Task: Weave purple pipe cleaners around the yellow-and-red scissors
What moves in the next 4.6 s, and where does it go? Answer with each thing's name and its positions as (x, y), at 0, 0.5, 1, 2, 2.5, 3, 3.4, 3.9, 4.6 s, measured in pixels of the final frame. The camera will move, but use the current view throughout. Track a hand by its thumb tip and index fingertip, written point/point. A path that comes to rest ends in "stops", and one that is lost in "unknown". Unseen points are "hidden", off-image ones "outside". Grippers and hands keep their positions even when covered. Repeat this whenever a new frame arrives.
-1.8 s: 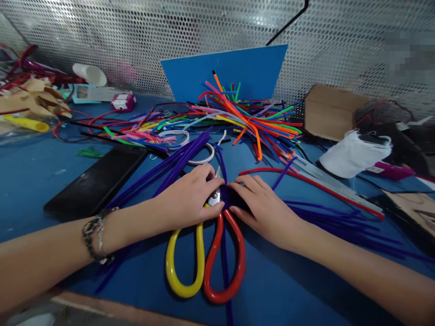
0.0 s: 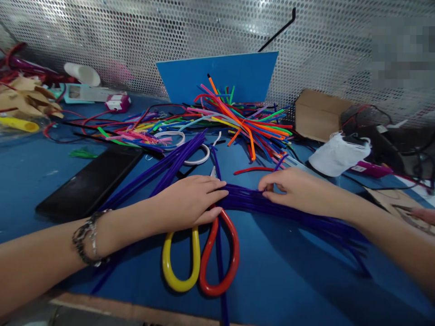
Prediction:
single purple pipe cleaner: (285, 198) (267, 120) (229, 106) (186, 165) (170, 143) (162, 164) (159, 163) (188, 154) (182, 130)
left hand: (220, 208)/(227, 196) (216, 207)/(223, 195) (215, 207)/(223, 194) (222, 209)/(216, 190) (217, 200)/(218, 190) (214, 182)/(219, 185) (211, 182)/(218, 186) (212, 189)/(216, 188) (212, 192)/(220, 190)
right hand: (264, 192)/(262, 200) (242, 159)/(241, 168) (211, 156)/(217, 171) (199, 170)/(192, 171) (229, 185)/(220, 186) (232, 183)/(222, 186) (233, 182)/(223, 189) (236, 187)/(223, 194) (234, 188)/(224, 192)

